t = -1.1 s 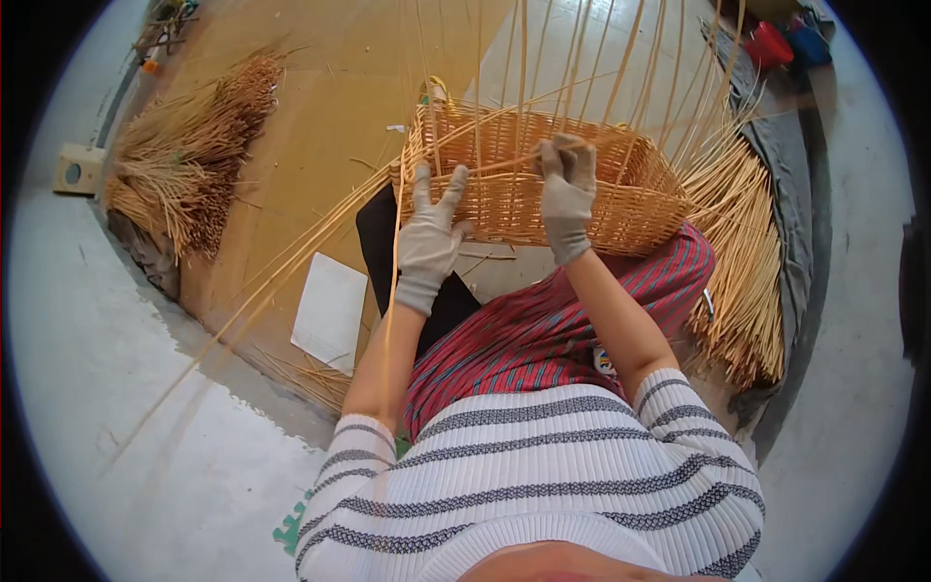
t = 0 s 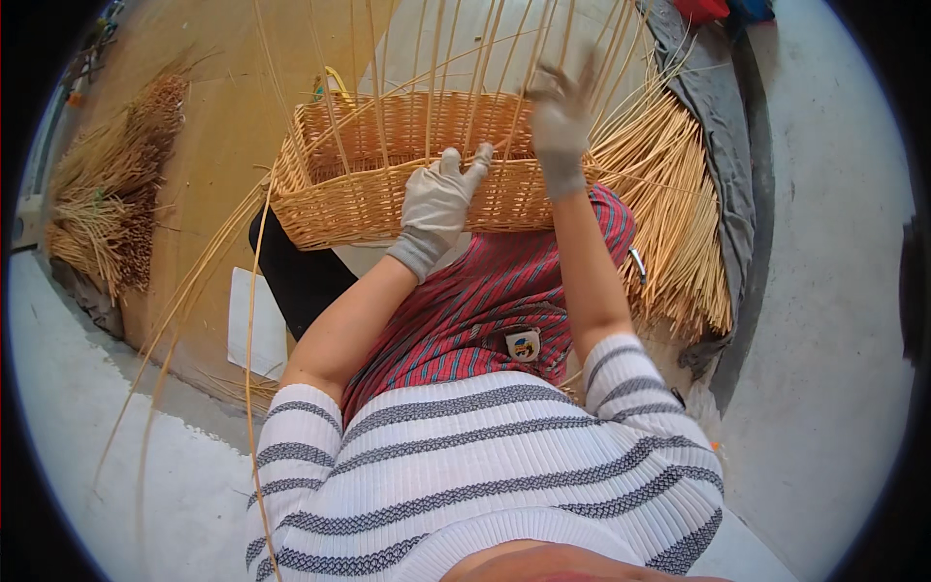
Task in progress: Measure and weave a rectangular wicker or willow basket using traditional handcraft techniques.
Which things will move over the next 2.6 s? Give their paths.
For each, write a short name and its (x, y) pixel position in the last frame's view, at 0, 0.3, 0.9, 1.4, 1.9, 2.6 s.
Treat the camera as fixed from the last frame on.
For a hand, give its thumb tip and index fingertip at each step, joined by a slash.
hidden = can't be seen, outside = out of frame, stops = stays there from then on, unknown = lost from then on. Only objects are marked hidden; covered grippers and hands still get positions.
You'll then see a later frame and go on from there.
thin willow weaving strand: (509, 137) (565, 129) hidden hidden hidden hidden
thin willow weaving strand: hidden hidden (245, 237) (325, 203) (313, 148) (323, 163)
left hand: (455, 193)/(482, 145) (516, 187)/(545, 147) (291, 207)/(287, 209) (321, 201)/(290, 162) (304, 171)/(294, 165) (312, 180)/(287, 170)
right hand: (543, 114)/(564, 80) (594, 122)/(599, 101) (398, 230)/(384, 218) (358, 230)/(352, 211) (325, 82)/(322, 34) (331, 167)/(333, 170)

